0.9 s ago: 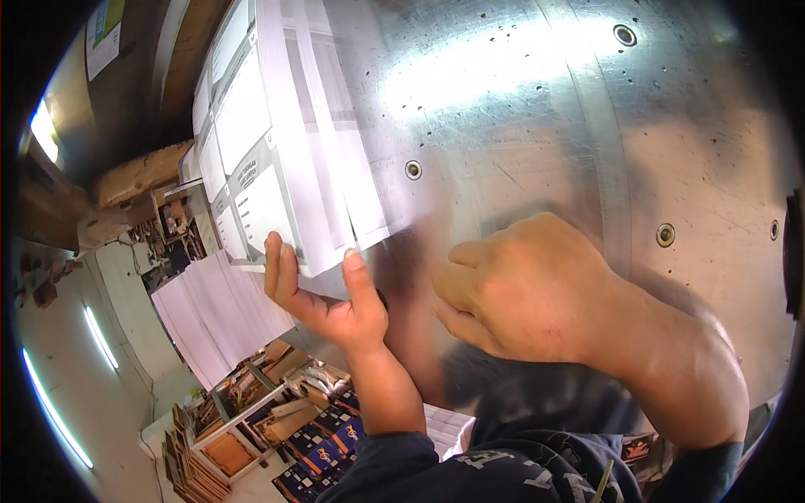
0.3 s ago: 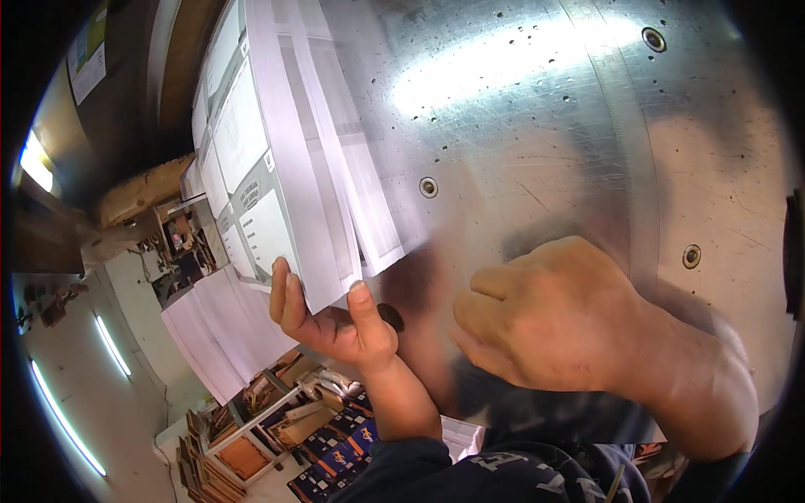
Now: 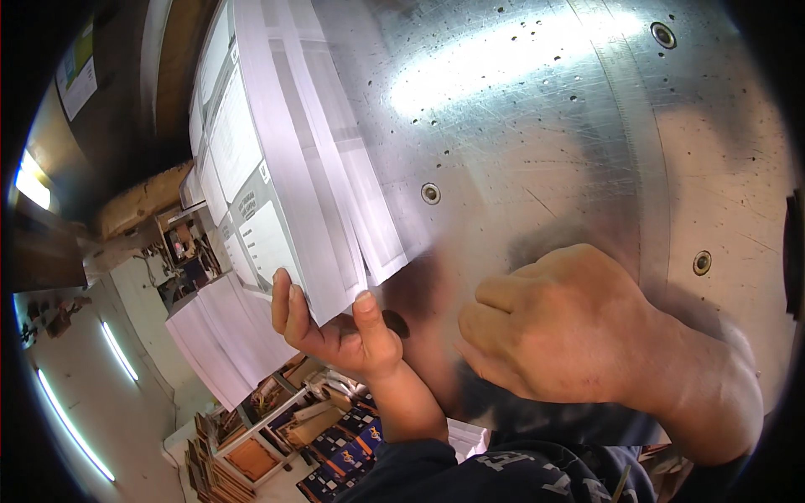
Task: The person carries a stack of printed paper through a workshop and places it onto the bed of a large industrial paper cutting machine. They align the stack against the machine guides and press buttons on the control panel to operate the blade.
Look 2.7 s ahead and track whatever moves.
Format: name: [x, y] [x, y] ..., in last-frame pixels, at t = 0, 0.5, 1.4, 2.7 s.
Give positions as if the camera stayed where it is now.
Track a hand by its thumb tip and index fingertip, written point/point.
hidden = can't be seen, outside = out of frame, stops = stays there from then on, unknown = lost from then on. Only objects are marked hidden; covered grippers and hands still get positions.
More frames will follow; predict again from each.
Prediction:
left hand: [360, 295]/[293, 287] [359, 298]/[296, 290] [364, 299]/[300, 288] [387, 279]/[301, 285]

